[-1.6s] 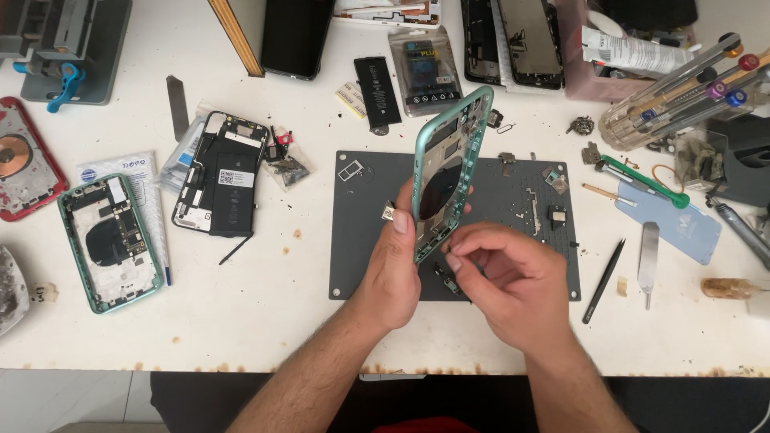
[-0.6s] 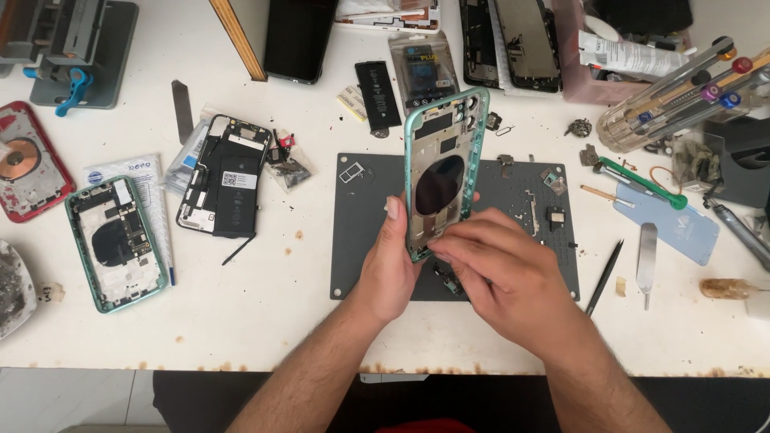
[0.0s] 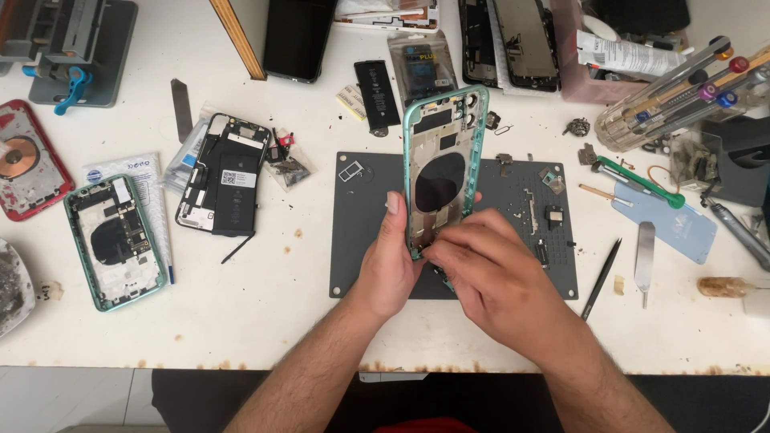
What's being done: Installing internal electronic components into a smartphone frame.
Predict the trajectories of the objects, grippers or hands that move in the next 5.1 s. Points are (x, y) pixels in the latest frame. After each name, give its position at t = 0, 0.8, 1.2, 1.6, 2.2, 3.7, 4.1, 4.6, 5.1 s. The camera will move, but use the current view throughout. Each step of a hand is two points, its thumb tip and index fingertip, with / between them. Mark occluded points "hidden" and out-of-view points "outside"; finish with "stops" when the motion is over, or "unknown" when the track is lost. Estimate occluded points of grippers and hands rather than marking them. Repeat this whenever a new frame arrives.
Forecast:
empty teal phone housing: (443, 171) (442, 170) (443, 170) (440, 170) (439, 170) (439, 170) (439, 171) (441, 172) (426, 166)
left hand: (392, 192)/(468, 187) (392, 189)/(467, 186) (391, 191)/(465, 188) (389, 188)/(467, 188) (389, 187)/(471, 191) (391, 182)/(453, 184) (390, 181)/(452, 186) (390, 179)/(459, 190) (385, 171)/(453, 177)
right hand: (443, 256)/(428, 252) (438, 259)/(428, 250) (435, 256)/(426, 248) (432, 258)/(425, 246) (432, 259)/(420, 257) (427, 254)/(416, 256) (422, 256)/(416, 256) (425, 252)/(422, 256) (418, 259)/(416, 257)

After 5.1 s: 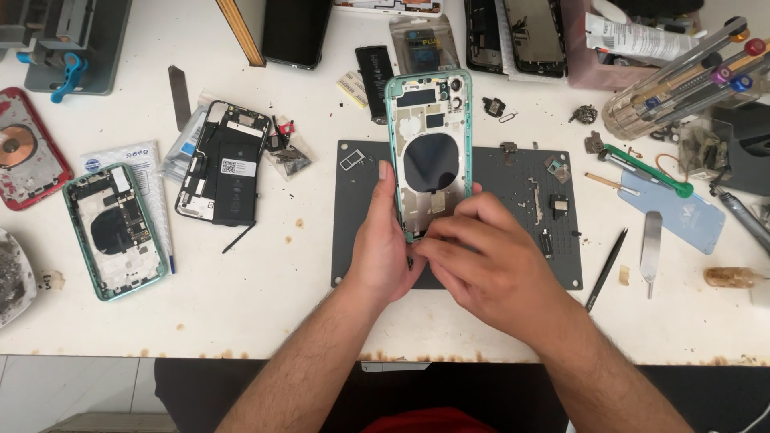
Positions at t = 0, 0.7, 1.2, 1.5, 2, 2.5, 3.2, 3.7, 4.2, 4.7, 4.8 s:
empty teal phone housing: (430, 154) (417, 153) (417, 153) (435, 159) (438, 161) (438, 161) (449, 164) (452, 165) stops
tiny black phone component: hidden (404, 268) (442, 253) (464, 244) (472, 242) (472, 242) (464, 239) (457, 236) (429, 250) stops
left hand: (387, 159)/(458, 166) (373, 161)/(455, 170) (371, 163)/(453, 169) (389, 168)/(462, 175) (391, 171)/(467, 182) (394, 171)/(467, 182) (396, 173)/(472, 177) (402, 175)/(476, 184) (410, 181)/(467, 181) stops
right hand: (421, 249)/(419, 247) (412, 262)/(405, 255) (418, 270)/(416, 267) (465, 255)/(470, 236) (485, 249)/(479, 233) (480, 255)/(479, 238) (460, 244)/(473, 238) (458, 236)/(465, 236) (440, 250)/(432, 245) (435, 248)/(427, 244) (433, 247)/(427, 245)

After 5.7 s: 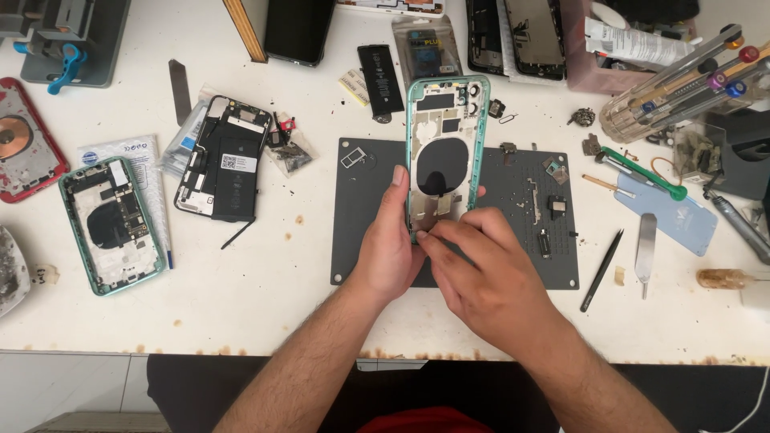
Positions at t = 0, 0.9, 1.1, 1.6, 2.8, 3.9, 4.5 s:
empty teal phone housing: (445, 159) (449, 158) (450, 159) (448, 158) (468, 112) (461, 126) (455, 124)
left hand: (400, 168)/(470, 182) (406, 170)/(469, 178) (405, 169)/(471, 179) (405, 169)/(472, 178) (417, 126)/(462, 160) (415, 146)/(436, 139) (415, 134)/(440, 146)
right hand: (433, 248)/(423, 234) (429, 243)/(423, 233) (435, 245)/(428, 230) (434, 243)/(430, 233) (434, 204)/(433, 190) (438, 189)/(430, 190) (436, 187)/(427, 187)

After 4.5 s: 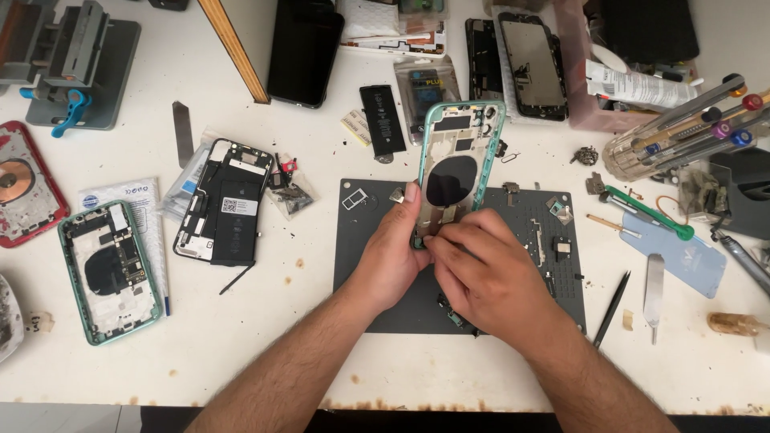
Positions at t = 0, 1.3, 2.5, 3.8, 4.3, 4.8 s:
left hand: (416, 186)/(441, 191) (399, 190)/(433, 202) (416, 196)/(451, 179) (411, 187)/(456, 192) (413, 185)/(461, 195) (410, 199)/(450, 203)

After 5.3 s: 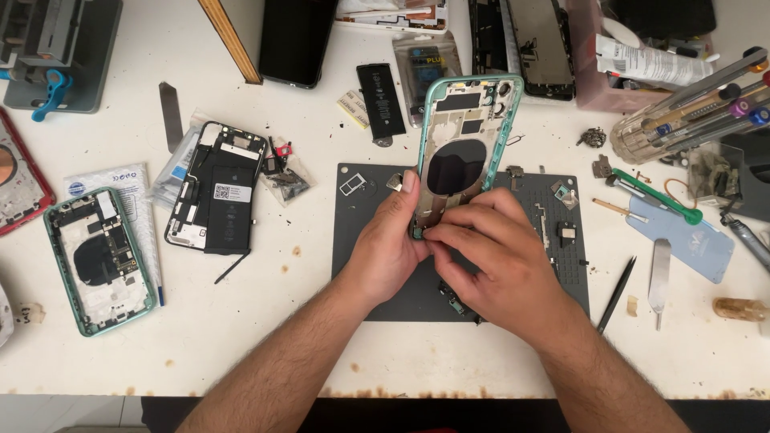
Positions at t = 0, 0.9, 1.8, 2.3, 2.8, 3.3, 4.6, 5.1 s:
left hand: (412, 172)/(462, 176) (417, 176)/(462, 166) (414, 171)/(463, 175) (413, 169)/(459, 177) (411, 170)/(452, 188) (416, 175)/(464, 187) (406, 175)/(456, 167) (405, 169)/(468, 170)
right hand: (433, 234)/(427, 234) (434, 237)/(431, 237) (428, 238)/(429, 237) (428, 239)/(427, 235) (431, 236)/(431, 231) (432, 241)/(430, 233) (470, 256)/(473, 228) (476, 255)/(472, 242)

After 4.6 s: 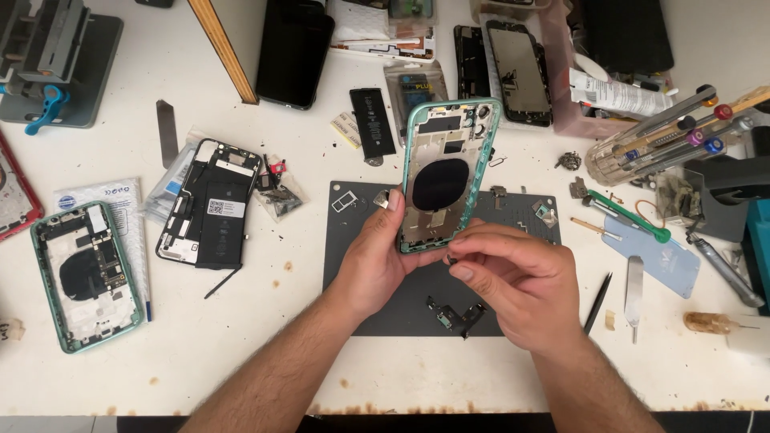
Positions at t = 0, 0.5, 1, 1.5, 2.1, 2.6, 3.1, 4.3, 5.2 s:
tiny black phone component: (451, 260) (455, 259) (456, 256) (456, 249) (444, 242) (439, 239) (416, 248) hidden hidden
left hand: (396, 193)/(444, 187) (396, 189)/(455, 190) (393, 191)/(445, 187) (394, 192)/(440, 184) (395, 190)/(440, 185) (396, 191)/(437, 181) (393, 189)/(432, 193) (393, 186)/(419, 215) (397, 187)/(425, 207)
right hand: (456, 271)/(459, 244) (462, 270)/(459, 257) (454, 277)/(461, 249) (455, 266)/(462, 243) (451, 251)/(450, 238) (447, 245)/(444, 237) (431, 246)/(420, 241) (419, 254)/(417, 245) (422, 259)/(417, 246)

